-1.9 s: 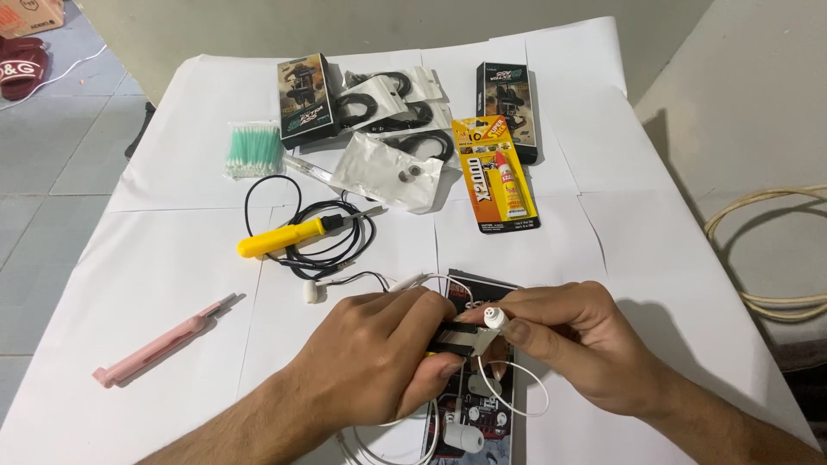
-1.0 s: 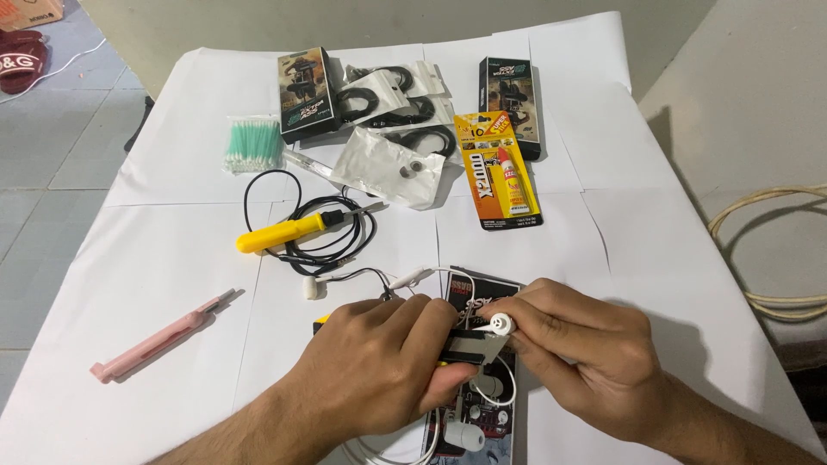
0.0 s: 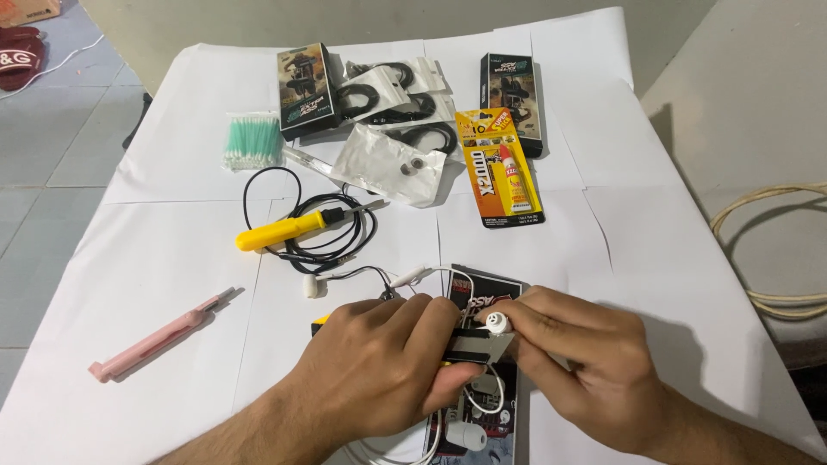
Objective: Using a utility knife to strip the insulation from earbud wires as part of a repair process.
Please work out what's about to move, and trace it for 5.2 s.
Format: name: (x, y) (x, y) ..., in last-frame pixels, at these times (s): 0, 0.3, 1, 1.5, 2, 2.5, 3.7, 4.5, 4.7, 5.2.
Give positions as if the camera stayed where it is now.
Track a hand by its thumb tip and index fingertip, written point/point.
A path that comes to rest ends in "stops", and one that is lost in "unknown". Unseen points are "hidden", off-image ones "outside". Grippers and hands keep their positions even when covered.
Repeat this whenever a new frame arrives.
yellow and black utility knife: (450, 345) (451, 352) (457, 374) (459, 364) (461, 353) (463, 349) (473, 351) (439, 308) (422, 315) (407, 324)
white wired earbuds: (496, 323) (500, 331) (514, 357) (511, 344) (507, 332) (507, 325) (508, 320) (509, 303) (501, 304) (491, 341)
left hand: (479, 369)/(444, 323) (477, 375)/(440, 334) (479, 403)/(441, 358) (487, 387)/(440, 350) (494, 376)/(437, 343) (497, 371)/(443, 340) (500, 367)/(450, 352) (445, 323)/(437, 316) (454, 317)/(444, 282) (479, 342)/(488, 320)
right hand: (514, 333)/(489, 309) (513, 342)/(480, 324) (519, 369)/(507, 394) (525, 354)/(497, 338) (524, 339)/(507, 315) (524, 330)/(511, 301) (520, 329)/(521, 303) (521, 313)/(525, 300) (512, 316)/(516, 319) (494, 354)/(490, 333)

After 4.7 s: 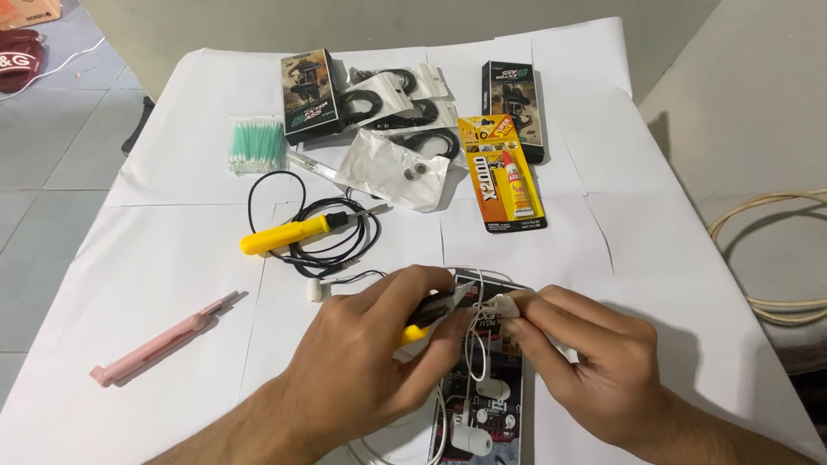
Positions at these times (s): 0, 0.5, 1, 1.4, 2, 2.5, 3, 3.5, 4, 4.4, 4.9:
yellow and black utility knife: (426, 318) (412, 326) (418, 333) (419, 340) (420, 343) (424, 351) (434, 373) (437, 366) (430, 358) (438, 370) (433, 344)
white wired earbuds: (504, 307) (495, 344) (492, 348) (489, 344) (491, 345) (493, 350) (487, 375) (490, 359) (492, 359) (493, 382) (495, 311)
left hand: (458, 320)/(448, 285) (485, 345)/(493, 323) (485, 338)/(476, 327) (477, 333)/(478, 326) (462, 338)/(476, 319) (484, 355)/(485, 325) (482, 374)/(460, 371) (475, 366)/(468, 360) (480, 357)/(485, 342) (451, 376)/(486, 353) (466, 361)/(443, 329)
right hand: (514, 319)/(519, 322) (497, 357)/(493, 335) (485, 365)/(476, 352) (489, 357)/(477, 348) (491, 357)/(477, 338) (499, 362)/(486, 346) (489, 382)/(487, 368) (486, 355)/(502, 362) (504, 360)/(475, 307) (502, 390)/(473, 371) (504, 317)/(473, 319)

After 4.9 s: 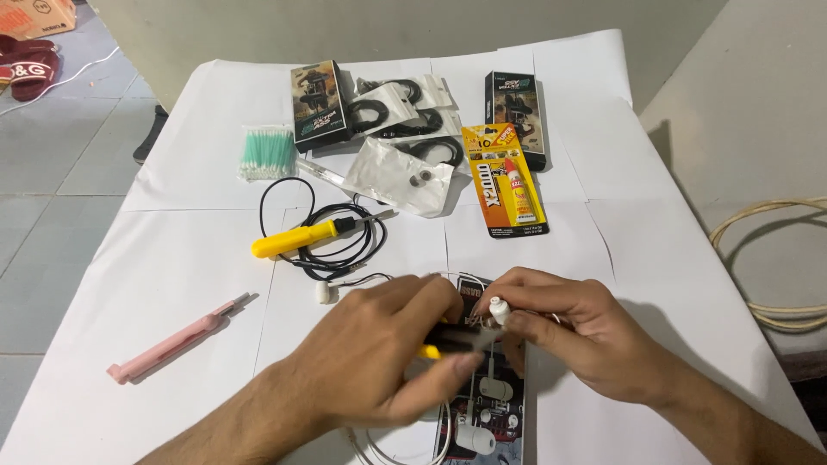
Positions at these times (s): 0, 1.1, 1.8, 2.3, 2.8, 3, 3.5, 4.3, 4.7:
yellow and black utility knife: (439, 341) (458, 371) (463, 384) (466, 384) (469, 392) stops
white wired earbuds: (499, 311) (522, 360) (520, 367) (516, 366) (519, 375) (520, 380) (522, 383) (517, 373) (516, 380)
left hand: (471, 357)/(449, 327) (481, 392)/(456, 348) (500, 415)/(459, 358) (502, 415)/(459, 360) (501, 419)/(461, 361) (498, 421)/(458, 363) (495, 417)/(453, 367) stops
right hand: (508, 316)/(478, 319) (535, 364)/(491, 342) (533, 384)/(510, 343) (527, 369)/(514, 337) (527, 383)/(502, 367) (529, 390)/(499, 374) (532, 393)/(505, 376) (528, 388)/(516, 357) (527, 397)/(508, 362)

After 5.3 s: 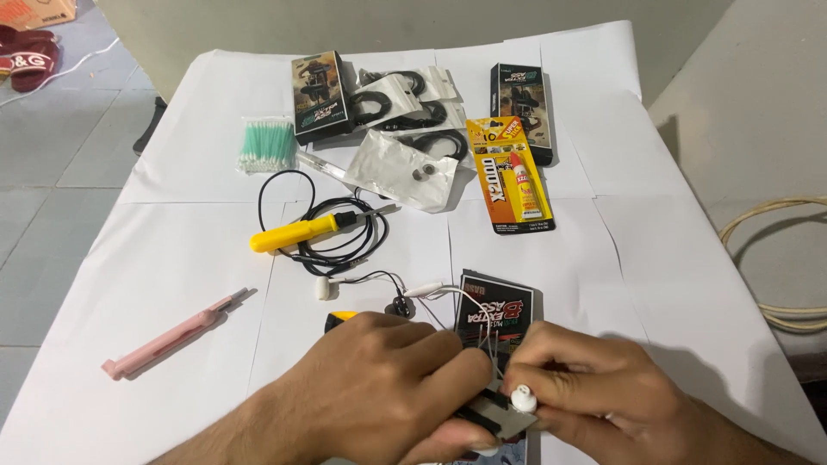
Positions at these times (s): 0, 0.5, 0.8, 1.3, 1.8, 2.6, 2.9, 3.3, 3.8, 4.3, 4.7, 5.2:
yellow and black utility knife: (470, 408) (465, 400) (469, 405) (446, 367) (445, 341) (450, 366) (459, 375) (464, 389) (465, 394) (475, 406) (475, 415) (481, 423)
white wired earbuds: (523, 399) (532, 386) (523, 383) (509, 352) (509, 331) (516, 358) (517, 365) (520, 383) (525, 393) (509, 383) (518, 407) (522, 417)
left hand: (487, 433)/(459, 379) (478, 421)/(463, 374) (485, 435)/(457, 378) (458, 385)/(444, 347) (459, 354)/(443, 330) (480, 381)/(439, 360) (489, 394)/(454, 362) (496, 412)/(461, 367) (490, 419)/(461, 372) (500, 434)/(453, 382) (498, 440)/(448, 384) (494, 437)/(447, 390)
right hand: (530, 415)/(514, 398) (537, 396)/(513, 397) (530, 391)/(491, 368) (538, 371)/(519, 318) (517, 346)/(498, 313) (524, 367)/(503, 338) (521, 376)/(505, 342) (529, 393)/(506, 354) (535, 405)/(512, 365) (541, 429)/(505, 383) (527, 430)/(510, 394) (532, 445)/(517, 410)

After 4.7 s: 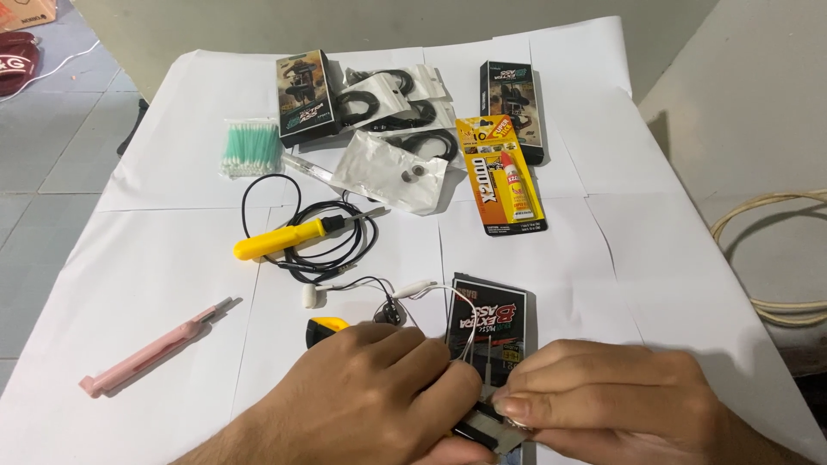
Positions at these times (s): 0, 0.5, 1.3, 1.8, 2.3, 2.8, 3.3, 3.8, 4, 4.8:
yellow and black utility knife: (468, 426) (474, 436) (475, 433) (480, 440) (462, 438) (440, 330) (446, 334) (513, 305) (538, 292) (578, 249)
white wired earbuds: (512, 418) (516, 430) (504, 403) (507, 409) (517, 390) (487, 346) (482, 358) (482, 358) (482, 358) (491, 285)
left hand: (492, 454)/(440, 394) (487, 451)/(439, 401) (501, 454)/(442, 398) (495, 457)/(439, 409) outside/(433, 401) (460, 348)/(462, 307) (478, 344)/(455, 312) (598, 323)/(530, 318) (604, 313)/(551, 219) (487, 303)/(472, 305)
right hand: (522, 442)/(503, 405) (526, 458)/(510, 422) (516, 457)/(500, 414) (519, 463)/(508, 426) (506, 404)/(494, 373) (490, 360)/(487, 332) (487, 381)/(504, 354) (503, 364)/(507, 333) (544, 326)/(534, 326) (547, 272)/(557, 268)

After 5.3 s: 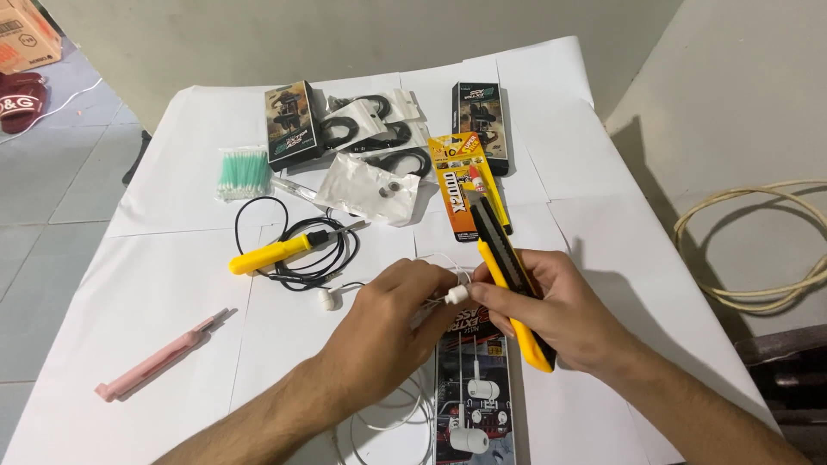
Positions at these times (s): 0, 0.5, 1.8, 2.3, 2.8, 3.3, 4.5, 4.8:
yellow and black utility knife: (509, 279) (497, 297) (509, 316) (509, 316) (504, 325) (502, 344) (489, 333) (491, 335)
white wired earbuds: (455, 296) (460, 315) (443, 291) (466, 318) (450, 316) (437, 317) (437, 310) (438, 309)
left hand: (460, 306)/(458, 290) (464, 327)/(458, 316) (431, 293)/(447, 328) (459, 329)/(464, 324) (440, 326)/(441, 318) (426, 324)/(429, 323) (420, 322)/(427, 321) (411, 319)/(427, 318)
right hand: (473, 291)/(474, 288) (464, 330)/(460, 305) (485, 310)/(492, 327) (481, 331)/(487, 325) (490, 340)/(475, 326) (487, 356)/(470, 313) (487, 349)/(472, 321) (482, 348)/(470, 336)

